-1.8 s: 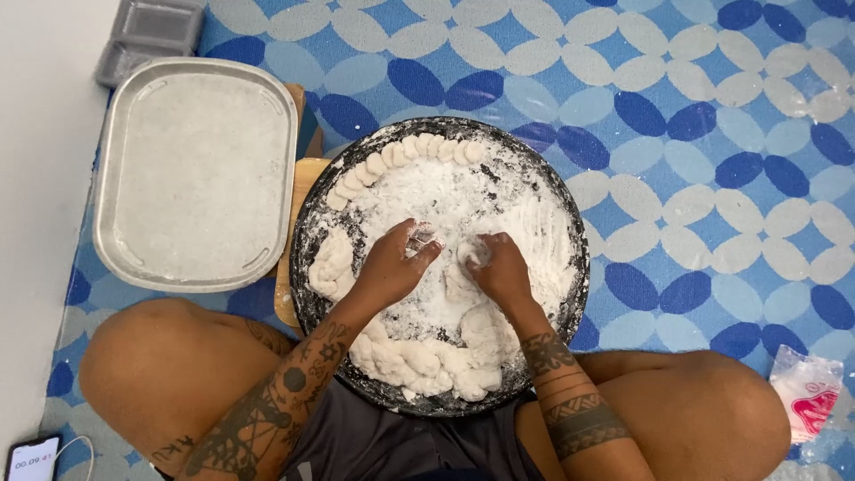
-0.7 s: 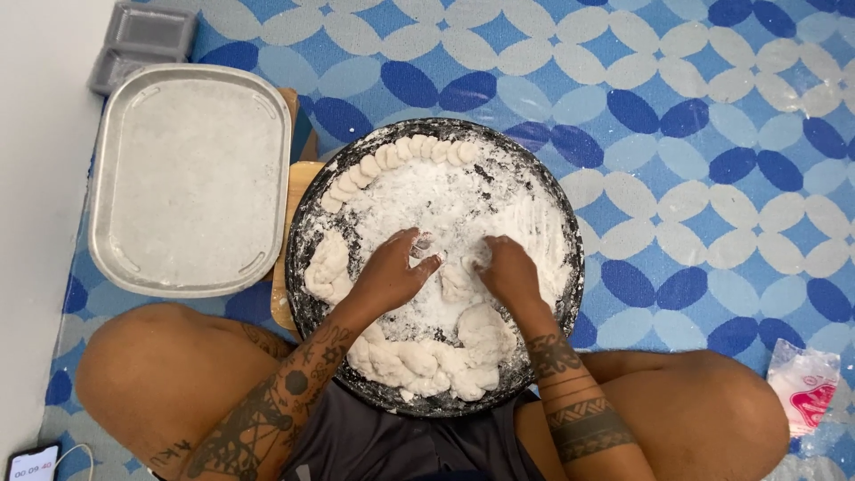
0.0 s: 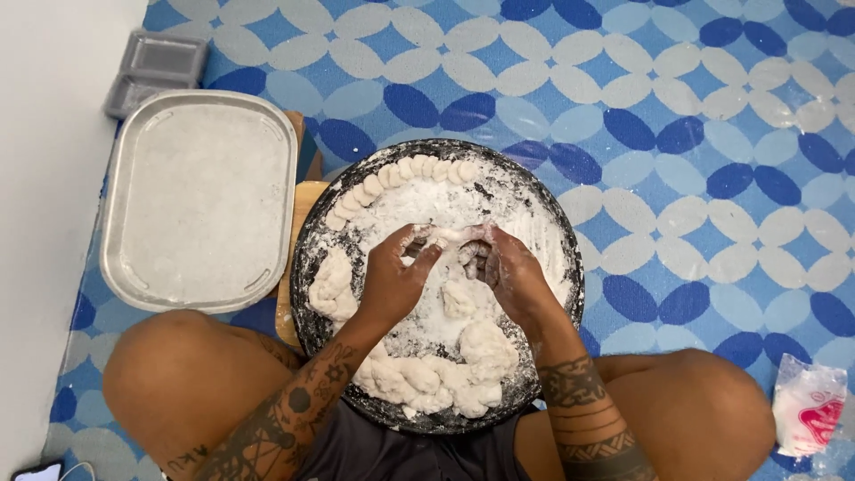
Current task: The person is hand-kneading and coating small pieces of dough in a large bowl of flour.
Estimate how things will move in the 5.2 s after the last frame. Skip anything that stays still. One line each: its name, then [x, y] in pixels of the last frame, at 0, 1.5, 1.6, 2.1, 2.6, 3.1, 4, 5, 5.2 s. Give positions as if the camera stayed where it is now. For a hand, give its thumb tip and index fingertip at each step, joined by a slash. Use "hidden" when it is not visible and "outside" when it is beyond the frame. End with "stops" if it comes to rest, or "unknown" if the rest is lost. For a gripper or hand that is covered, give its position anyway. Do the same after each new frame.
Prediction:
small round dough piece: [452, 238] [435, 241] [441, 243] [495, 229] [485, 177] [486, 180] [476, 176] stops
irregular floured dough lump: [458, 299] [458, 299] [458, 299] [458, 299] [458, 299] [458, 299] [449, 293] [376, 216] [377, 219]
left hand: [431, 251]/[433, 239] [419, 237]/[401, 225] [415, 245]/[417, 242] [404, 248]/[407, 238] [411, 250]/[414, 242] [419, 255]/[416, 243] [440, 309]/[439, 282] [377, 236]/[381, 224] [378, 242]/[372, 217]
right hand: [504, 237]/[474, 242] [466, 255]/[458, 225] [454, 261]/[460, 229] [496, 222]/[502, 214] [479, 187]/[490, 176] [488, 200]/[515, 181] [445, 316]/[451, 284] [498, 294]/[490, 291] [442, 307]/[447, 299]

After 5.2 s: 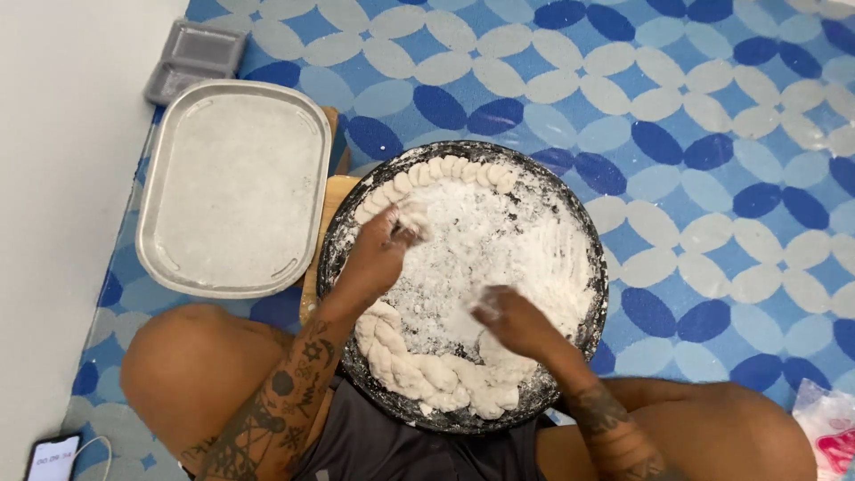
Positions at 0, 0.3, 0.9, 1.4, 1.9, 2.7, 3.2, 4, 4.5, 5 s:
irregular floured dough lump: [412, 218] [453, 258] [427, 325] stops
small round dough piece: hidden hidden [514, 255] hidden hidden hidden hidden [478, 261] [476, 261] [474, 226]
left hand: [414, 240]/[407, 215] [439, 270]/[443, 234] [458, 290]/[450, 245] [455, 289]/[448, 250] [455, 291]/[449, 250] [441, 294]/[436, 253] [440, 301]/[435, 259] [462, 284]/[462, 252] [467, 271]/[466, 255] [466, 233]/[464, 219]
right hand: [467, 308]/[471, 300] [481, 261]/[459, 258] [513, 266]/[517, 246] [503, 276]/[505, 253] [467, 291]/[494, 255] [446, 304]/[468, 264] [472, 280]/[501, 248] [489, 273]/[485, 250] [472, 273]/[472, 258] [491, 226]/[482, 218]

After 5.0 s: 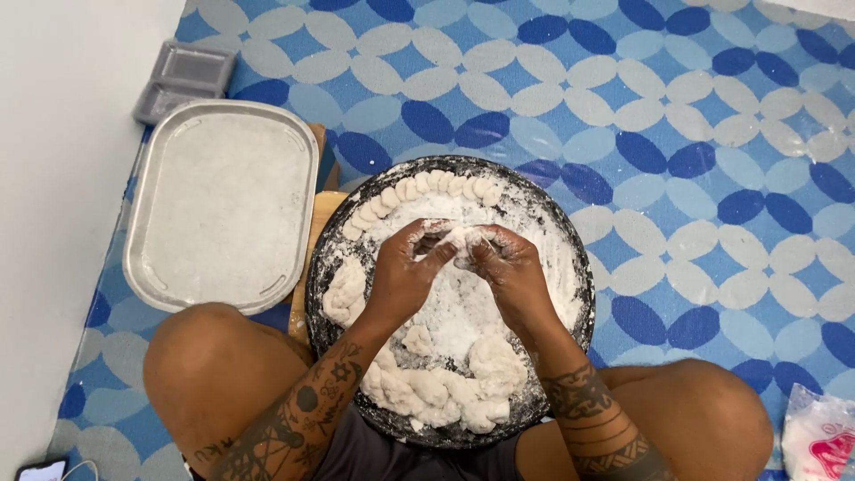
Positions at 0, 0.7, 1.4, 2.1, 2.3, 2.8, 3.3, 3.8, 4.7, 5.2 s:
small round dough piece: [458, 239] [455, 235] [466, 233] [482, 270] [479, 268] [465, 263] [462, 259] [446, 259] [453, 251] [462, 259]
left hand: [450, 247]/[449, 232] [418, 225]/[427, 223] [436, 243]/[448, 242] [437, 256]/[411, 235] [449, 269]/[420, 246] [457, 281]/[444, 259] [457, 269]/[462, 262] [425, 249]/[427, 257] [441, 258]/[441, 249] [447, 276]/[447, 260]
right hand: [475, 239]/[467, 231] [468, 244]/[472, 219] [486, 243]/[484, 228] [474, 279]/[485, 270] [463, 289]/[483, 273] [468, 280]/[475, 247] [478, 276]/[486, 241] [470, 289]/[470, 256] [514, 263]/[498, 246] [470, 257]/[468, 243]

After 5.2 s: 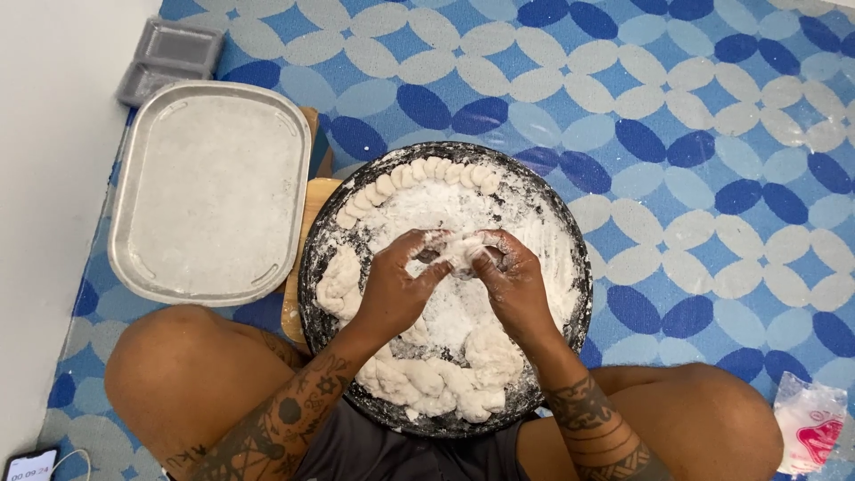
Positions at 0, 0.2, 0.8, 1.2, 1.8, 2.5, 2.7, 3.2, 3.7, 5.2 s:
small round dough piece: [460, 250] [449, 244] [453, 249] [444, 246] [446, 254] [446, 252] [455, 248] [499, 203] [502, 190] [502, 189]
left hand: [444, 267]/[444, 250] [420, 254]/[413, 228] [420, 251]/[417, 228] [425, 255]/[426, 234] [423, 237]/[421, 233] [429, 254]/[421, 233] [435, 257]/[405, 237] [437, 277]/[394, 245] [429, 279]/[389, 245] [411, 345]/[422, 324]
right hand: [469, 247]/[466, 234] [494, 255]/[473, 220] [461, 261]/[465, 238] [496, 263]/[482, 231] [486, 263]/[472, 245] [452, 270]/[458, 244] [467, 254]/[466, 241] [506, 213]/[526, 201] [507, 197]/[518, 192] [513, 194]/[514, 185]

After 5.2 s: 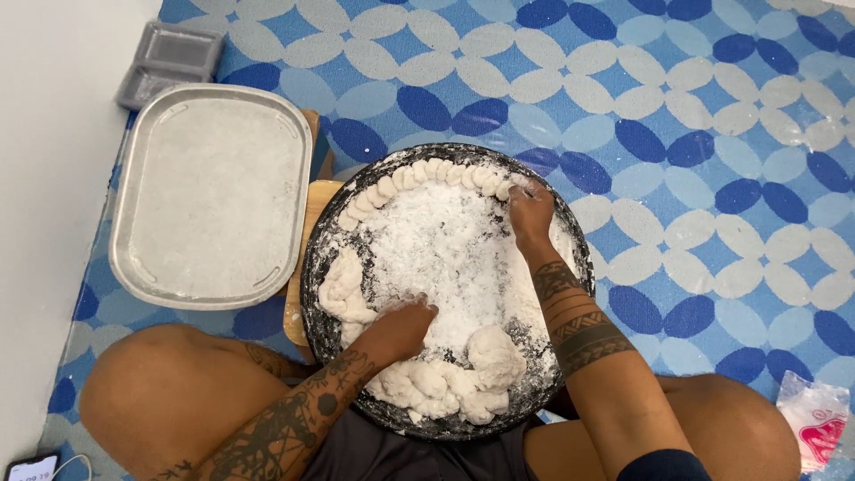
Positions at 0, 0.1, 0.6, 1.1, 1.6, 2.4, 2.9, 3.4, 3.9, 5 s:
irregular floured dough lump: hidden hidden hidden [460, 274] [460, 283] [481, 267] [487, 276] [469, 285] [414, 243] hidden
left hand: [414, 346]/[426, 325] [417, 345]/[427, 323] [425, 324]/[436, 300] [424, 276]/[425, 250] [443, 299]/[449, 279] [448, 275]/[457, 264] [466, 296]/[468, 252] [450, 293]/[451, 281] [415, 255]/[415, 238] [440, 310]/[437, 263]
right hand: [516, 194]/[516, 185] [520, 195]/[523, 185] [505, 222]/[509, 210] [489, 277]/[472, 263] [470, 290]/[453, 278] [498, 309]/[501, 269] [486, 283]/[495, 254] [478, 294]/[473, 273] [520, 262]/[512, 245] [505, 270]/[514, 260]

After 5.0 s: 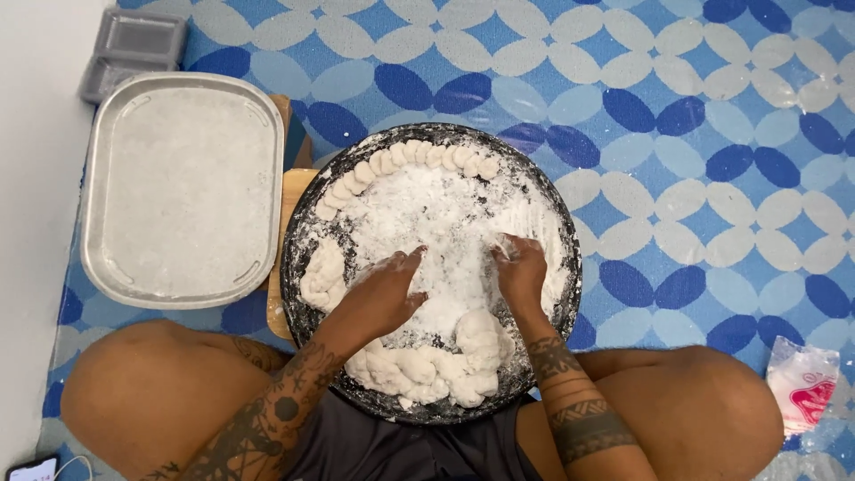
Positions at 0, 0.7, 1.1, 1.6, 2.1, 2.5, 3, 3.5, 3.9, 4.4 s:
small round dough piece: [501, 246] [502, 237] [506, 237] [504, 238] [510, 236] [500, 238] [442, 242] [446, 230] [449, 231] [439, 240]
left hand: [423, 300]/[419, 252] [414, 309]/[412, 264] [408, 310]/[406, 271] [405, 314]/[403, 275] [407, 312]/[404, 278] [408, 312]/[406, 276] [424, 263]/[423, 245] [445, 242]/[432, 221] [423, 241]/[423, 235] [415, 231]/[413, 226]
right hand: [493, 254]/[502, 243] [500, 242]/[505, 232] [498, 249]/[515, 233] [490, 240]/[510, 237] [505, 244]/[517, 235] [493, 248]/[508, 233] [456, 250]/[453, 229] [460, 225]/[447, 228] [514, 230]/[486, 220] [439, 264]/[476, 219]

